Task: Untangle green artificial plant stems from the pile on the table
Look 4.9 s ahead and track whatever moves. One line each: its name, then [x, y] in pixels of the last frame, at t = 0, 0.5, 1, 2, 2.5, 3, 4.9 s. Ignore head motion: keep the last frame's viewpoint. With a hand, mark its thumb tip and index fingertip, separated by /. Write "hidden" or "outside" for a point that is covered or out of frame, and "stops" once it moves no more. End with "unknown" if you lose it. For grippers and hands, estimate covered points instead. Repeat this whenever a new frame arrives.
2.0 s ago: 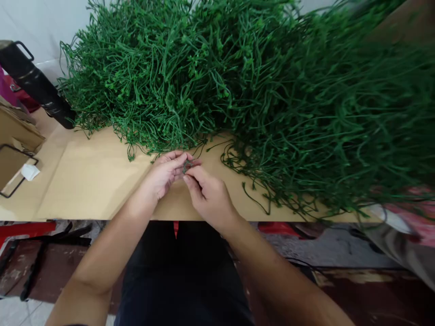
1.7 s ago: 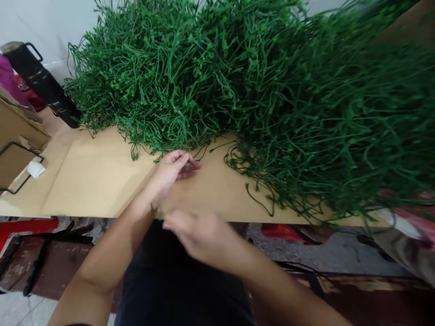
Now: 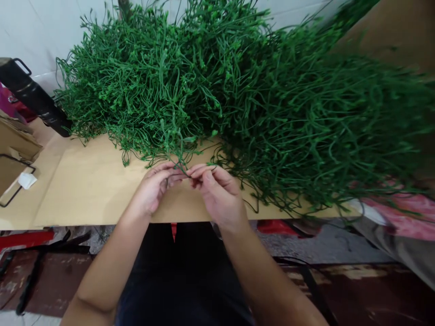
tangled green plant sprig: [179, 170] [179, 172] [184, 176] [159, 174] [167, 178] [167, 180] [179, 180]
green stem with buds: [202, 170] [196, 182] [196, 182] [181, 226] hidden hidden hidden
left hand: [177, 170]/[179, 167] [178, 165]/[181, 169] [188, 173]/[185, 174] [159, 162]/[157, 164] [171, 173]/[166, 170] [170, 176]/[169, 170] [180, 175]/[174, 174]
right hand: [205, 172]/[195, 177] [196, 184]/[185, 188] [211, 172]/[206, 181] [185, 225]/[188, 239] [175, 194]/[168, 181] [172, 187]/[167, 181] unknown

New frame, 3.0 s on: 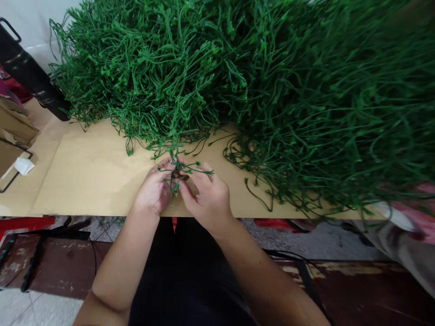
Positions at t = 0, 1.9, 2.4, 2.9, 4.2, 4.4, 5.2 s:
tangled green plant sprig: [175, 171] [189, 173] [186, 174] [192, 171] [181, 175] [178, 175] [184, 175]
green stem with buds: hidden hidden hidden hidden [205, 164] [193, 176] [214, 176]
left hand: [178, 167]/[177, 160] [191, 167]/[183, 166] [190, 163]/[181, 165] [192, 164]/[183, 166] [184, 161]/[182, 165] [180, 161]/[177, 166] [188, 162]/[183, 164]

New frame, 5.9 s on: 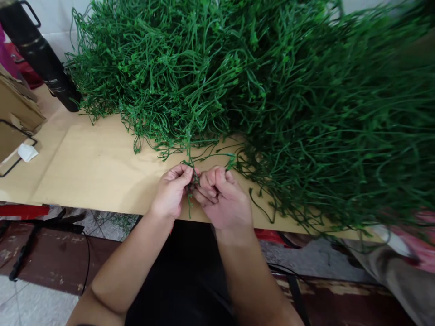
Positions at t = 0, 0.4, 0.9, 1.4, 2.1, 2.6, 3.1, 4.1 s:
green stem with buds: [221, 170] [204, 193] hidden hidden hidden hidden hidden hidden
green stem with buds: hidden [223, 162] [223, 162] [223, 162] [219, 170] [219, 176] [197, 207] [217, 165]
left hand: [198, 167]/[192, 177] [196, 168]/[191, 177] [201, 170]/[199, 175] [210, 174]/[202, 181] [195, 166]/[196, 174] [195, 164]/[193, 177] [187, 162]/[184, 178] [198, 168]/[197, 178]
right hand: [215, 168]/[215, 186] [195, 197]/[194, 211] unknown

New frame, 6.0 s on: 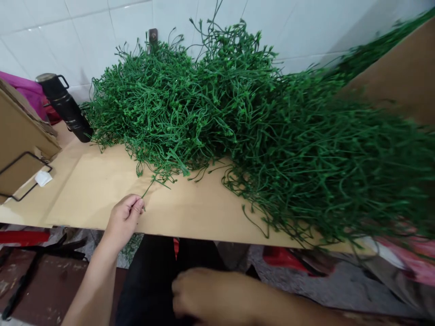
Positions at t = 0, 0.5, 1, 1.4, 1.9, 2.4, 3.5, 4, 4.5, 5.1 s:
tangled green plant sprig: [151, 184] [154, 185] [160, 186] [165, 185] [180, 187] [180, 185] [179, 186] [180, 179] [182, 180] [184, 182]
left hand: [143, 201]/[142, 212] [147, 201]/[145, 213] [153, 202]/[149, 213] [154, 210]/[151, 219] [183, 175]/[187, 172] [184, 178]/[188, 175] [179, 167]/[177, 176] [180, 177]/[180, 172] [182, 177]/[182, 175] [189, 174]/[187, 176]
right hand: outside/[189, 318] outside [169, 305]/[172, 304] [181, 161]/[186, 162] [189, 187]/[188, 196] [207, 183]/[214, 167] [190, 200]/[189, 213] [196, 173]/[197, 167] [192, 175]/[195, 181] [188, 185]/[184, 191]

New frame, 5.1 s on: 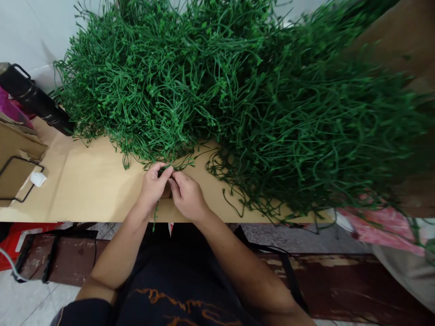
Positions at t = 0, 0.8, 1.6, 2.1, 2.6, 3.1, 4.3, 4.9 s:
green stem with buds: hidden hidden hidden hidden [182, 180] [179, 155] hidden hidden
left hand: [172, 168]/[170, 169] [168, 157]/[166, 164] [168, 171]/[172, 170] [167, 162]/[171, 162] [175, 167]/[175, 168] [172, 165]/[168, 178] [167, 178]/[170, 173] [169, 177]/[169, 179]
right hand: [171, 179]/[168, 184] [158, 233]/[155, 243] [170, 168]/[172, 169] [170, 175]/[171, 182] [180, 162]/[182, 178] [181, 143]/[189, 159] [273, 102]/[289, 77] [172, 170]/[175, 182]

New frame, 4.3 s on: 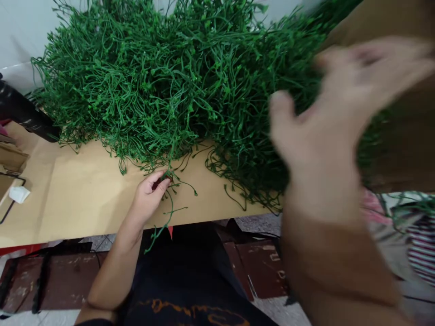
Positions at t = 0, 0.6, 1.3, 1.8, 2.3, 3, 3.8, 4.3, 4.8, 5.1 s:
left hand: [171, 180]/[172, 175] [174, 180]/[174, 182] [168, 178]/[174, 177] [164, 177]/[168, 177] [170, 183]/[170, 180] [173, 180]/[171, 180] [173, 179]/[174, 183] [179, 176]/[174, 185] [180, 172]/[176, 178] [175, 165]/[174, 171]
right hand: [278, 97]/[289, 73] [180, 172]/[180, 185] [178, 191]/[176, 192] [175, 189]/[173, 189] [176, 182]/[175, 189] [173, 189]/[182, 183] [182, 180]/[179, 185] [177, 185]/[185, 197] [175, 199]/[189, 211] [186, 215]/[203, 228]

